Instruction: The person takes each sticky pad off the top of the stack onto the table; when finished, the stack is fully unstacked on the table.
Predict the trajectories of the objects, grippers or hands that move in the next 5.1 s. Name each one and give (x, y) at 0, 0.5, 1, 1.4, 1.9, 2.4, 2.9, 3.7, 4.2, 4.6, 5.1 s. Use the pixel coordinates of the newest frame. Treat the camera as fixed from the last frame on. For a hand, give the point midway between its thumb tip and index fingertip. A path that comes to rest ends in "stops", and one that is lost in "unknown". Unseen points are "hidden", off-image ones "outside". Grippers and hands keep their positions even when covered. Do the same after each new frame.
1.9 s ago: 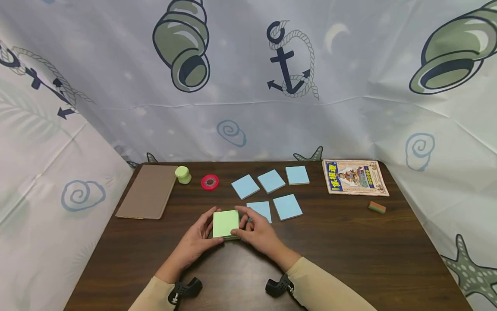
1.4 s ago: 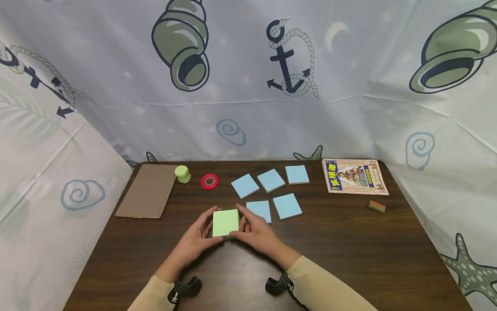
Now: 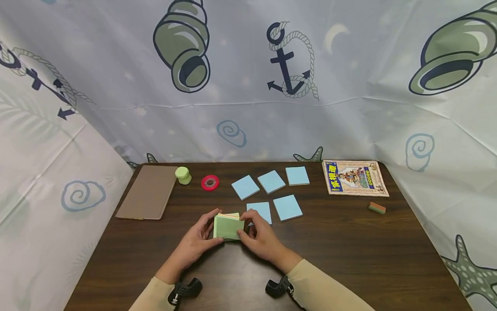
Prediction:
green sticky note pad: (229, 228) (260, 208) (304, 197) (317, 193) (311, 195) stops
right hand: (233, 225) (261, 204) (299, 192) (313, 187) (305, 190) (304, 191) (304, 191) (301, 188) (254, 212) (233, 220) (228, 222)

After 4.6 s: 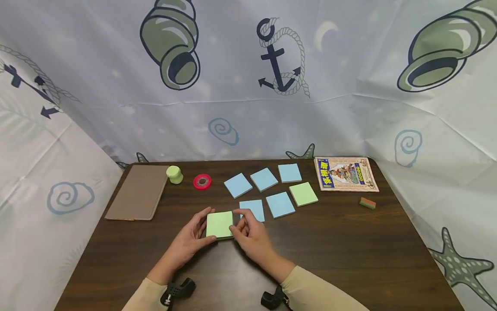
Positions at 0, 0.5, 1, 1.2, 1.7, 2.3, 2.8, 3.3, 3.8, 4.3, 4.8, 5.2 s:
green sticky note pad: (220, 224) (220, 224) (220, 225) (220, 225) (222, 226) (227, 234) (248, 237) (246, 251) (247, 262) stops
right hand: (225, 219) (221, 221) (221, 222) (221, 222) (223, 224) (231, 230) (244, 229) (236, 241) (234, 252) (235, 256) (234, 248) (232, 240)

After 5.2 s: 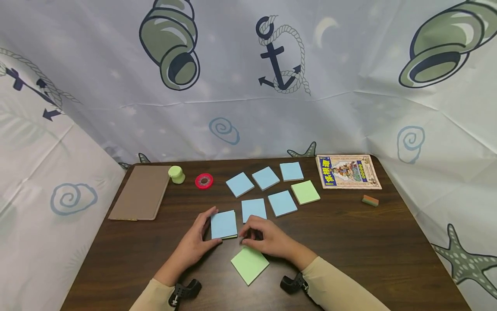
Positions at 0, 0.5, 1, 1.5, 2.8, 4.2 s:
blue sticky note pad: (224, 224) (224, 224) (224, 224) (223, 224) (225, 227) (248, 225)
right hand: (234, 239) (223, 222) (225, 223) (224, 221) (226, 224) (246, 215)

